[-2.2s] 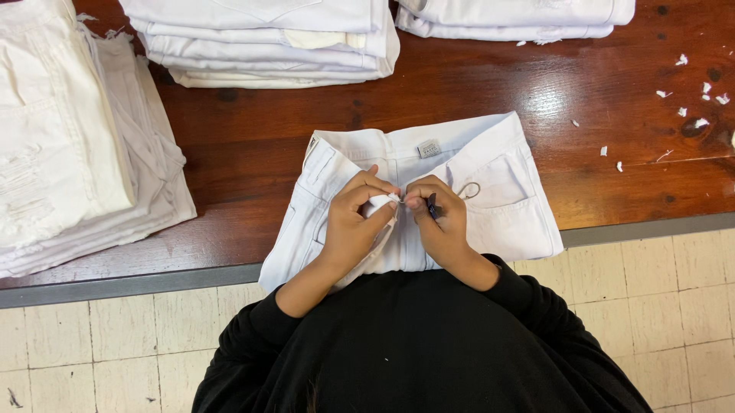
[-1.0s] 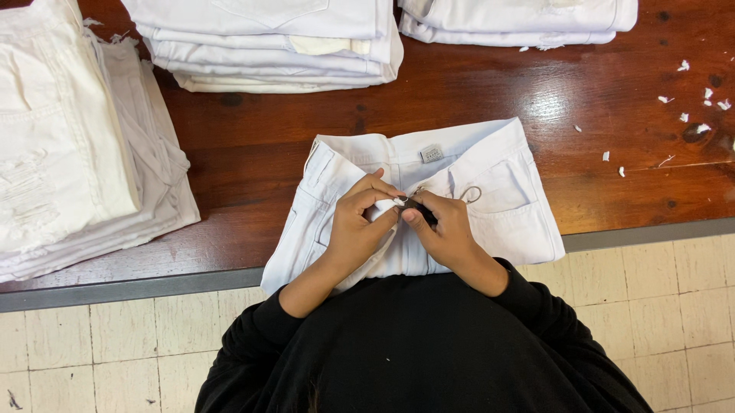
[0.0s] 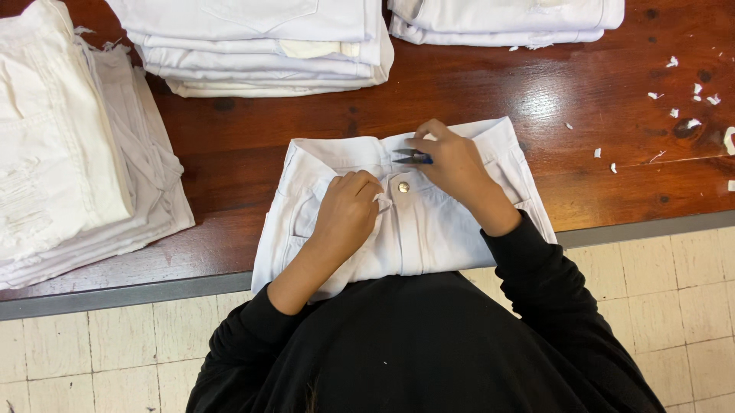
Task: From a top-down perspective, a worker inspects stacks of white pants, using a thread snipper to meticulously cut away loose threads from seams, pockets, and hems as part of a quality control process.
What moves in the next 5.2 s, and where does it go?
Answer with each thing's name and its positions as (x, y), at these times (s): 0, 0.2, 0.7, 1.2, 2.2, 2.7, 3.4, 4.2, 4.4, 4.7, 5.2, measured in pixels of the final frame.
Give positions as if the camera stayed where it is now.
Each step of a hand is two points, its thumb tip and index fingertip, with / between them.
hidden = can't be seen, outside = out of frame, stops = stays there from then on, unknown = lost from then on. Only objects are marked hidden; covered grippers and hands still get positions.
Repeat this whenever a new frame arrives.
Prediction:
white denim shorts: (404, 227) (403, 223) (403, 223) (404, 220) (417, 113) (421, 159) (410, 165) (417, 167) stops
blue-handled thread snipper: (418, 157) (416, 148) (631, 127) (531, 143) (592, 129) (635, 119) (553, 193) (460, 218) (465, 202) (447, 229) (462, 222)
left hand: (372, 201)/(377, 200) (336, 184)/(330, 174) (233, 172)/(235, 174) (267, 204)/(276, 177) unknown
right hand: (419, 163)/(413, 149) (417, 158)/(417, 152) (616, 129)/(650, 98) (515, 153)/(529, 157) outside (588, 115)/(598, 120) (540, 189)/(529, 187) (434, 227)/(436, 216) (434, 217)/(441, 214) (433, 220)/(433, 220) (439, 223)/(436, 218)

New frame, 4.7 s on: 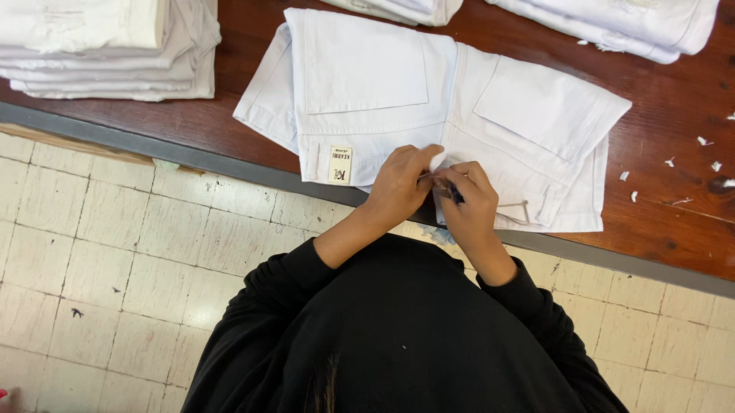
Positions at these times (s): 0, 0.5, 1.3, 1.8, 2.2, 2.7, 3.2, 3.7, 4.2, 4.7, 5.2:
blue-handled thread snipper: (449, 190) (466, 188) (456, 198) (455, 193) (486, 180) (577, 193) (464, 197) (467, 197) (468, 197) (500, 180) (479, 187)
left hand: (435, 176)/(440, 157) (438, 181)/(433, 185) (442, 178)/(442, 177) (448, 178)/(438, 185) (442, 178)/(436, 185) (444, 179)/(437, 184) (449, 179)/(442, 184) (451, 178)/(444, 185) (450, 176)/(443, 184) (446, 179)/(438, 185) (436, 183)/(430, 191)
right hand: (439, 178)/(439, 177) (444, 181)/(442, 176) (449, 185)/(445, 190) (443, 180)/(443, 182) (460, 177)/(458, 185) (563, 189)/(563, 185) (449, 192)/(448, 195) (458, 187)/(450, 195) (456, 188)/(453, 193) (505, 181)/(486, 193) (462, 183)/(464, 178)

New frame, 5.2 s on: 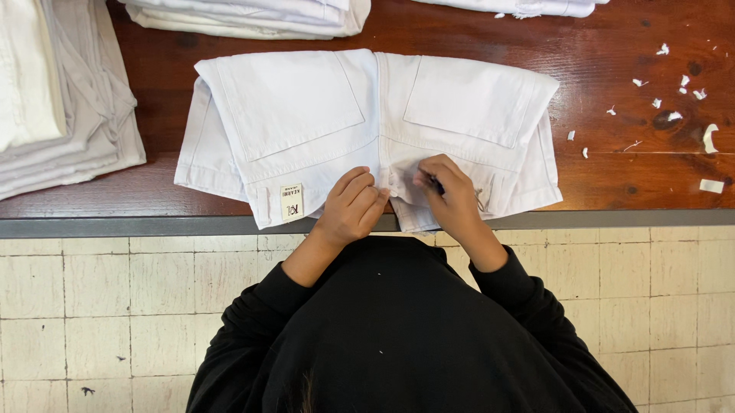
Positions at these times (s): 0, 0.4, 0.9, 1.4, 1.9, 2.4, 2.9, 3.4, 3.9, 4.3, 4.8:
blue-handled thread snipper: (434, 182) (420, 189) (413, 196) (434, 197) (418, 191) (419, 188) (422, 184) (430, 185) (420, 199) (469, 189) (409, 195)
right hand: (417, 183)/(417, 178) (394, 198)/(395, 196) (394, 197)/(393, 198) (413, 206)/(418, 220) (408, 196)/(405, 192) (408, 191)/(403, 193) (396, 192)/(397, 192) (413, 194)/(413, 185) (411, 198)/(406, 199) (456, 187)/(444, 185) (424, 196)/(408, 187)

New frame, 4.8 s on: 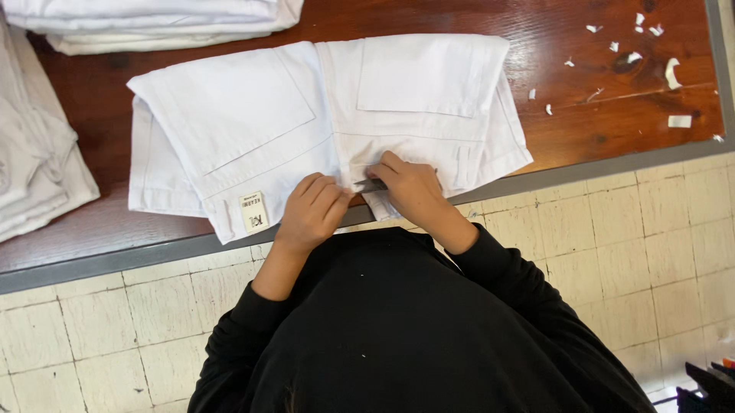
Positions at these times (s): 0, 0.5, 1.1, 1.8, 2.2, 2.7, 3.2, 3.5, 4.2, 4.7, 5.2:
blue-handled thread snipper: (374, 185) (506, 209) (488, 179) (494, 174) (483, 176) (487, 169) (485, 177) (482, 181) (489, 142) (513, 152) (502, 152)
left hand: (352, 192)/(349, 199) (377, 211)/(384, 204) (468, 172)/(468, 168) (469, 172)/(462, 175) (470, 180)/(468, 161) (468, 175)/(454, 152) (466, 175)/(452, 151) (467, 176)/(454, 151) (459, 231)/(477, 209) (342, 118)/(339, 113) (337, 107)/(336, 117)
right hand: (390, 183)/(373, 177) (502, 222)/(491, 217) (469, 182)/(474, 174) (468, 167)/(472, 178) (473, 167)/(470, 171) (465, 161)/(468, 169) (476, 176)/(475, 169) (472, 176)/(471, 171) (469, 147)/(480, 129) (503, 166)/(504, 162) (487, 157)/(487, 149)

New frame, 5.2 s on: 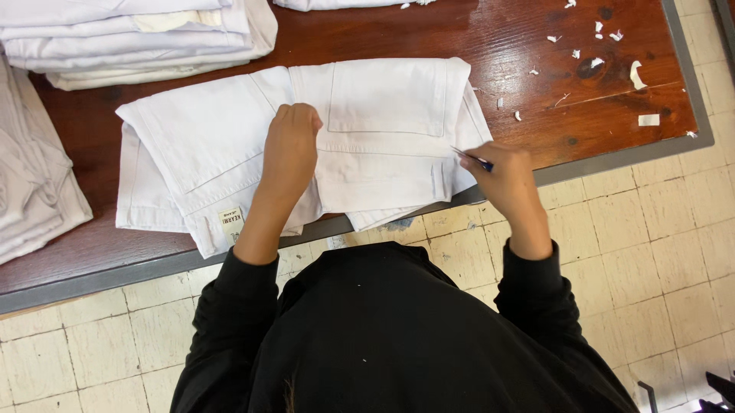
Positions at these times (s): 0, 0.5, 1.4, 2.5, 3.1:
white denim shorts: (304, 149) (319, 139) (303, 156) stops
blue-handled thread snipper: (475, 161) (442, 122) (453, 140) (435, 140) (441, 134)
left hand: (315, 126)/(314, 135) (201, 311)/(188, 307) (432, 153)/(427, 146) (427, 136)/(428, 140) (415, 139)/(417, 147)
right hand: (461, 165)/(461, 158) (447, 129)/(447, 124) (440, 145)/(443, 155) (443, 144)/(448, 147) (440, 149)/(443, 133)

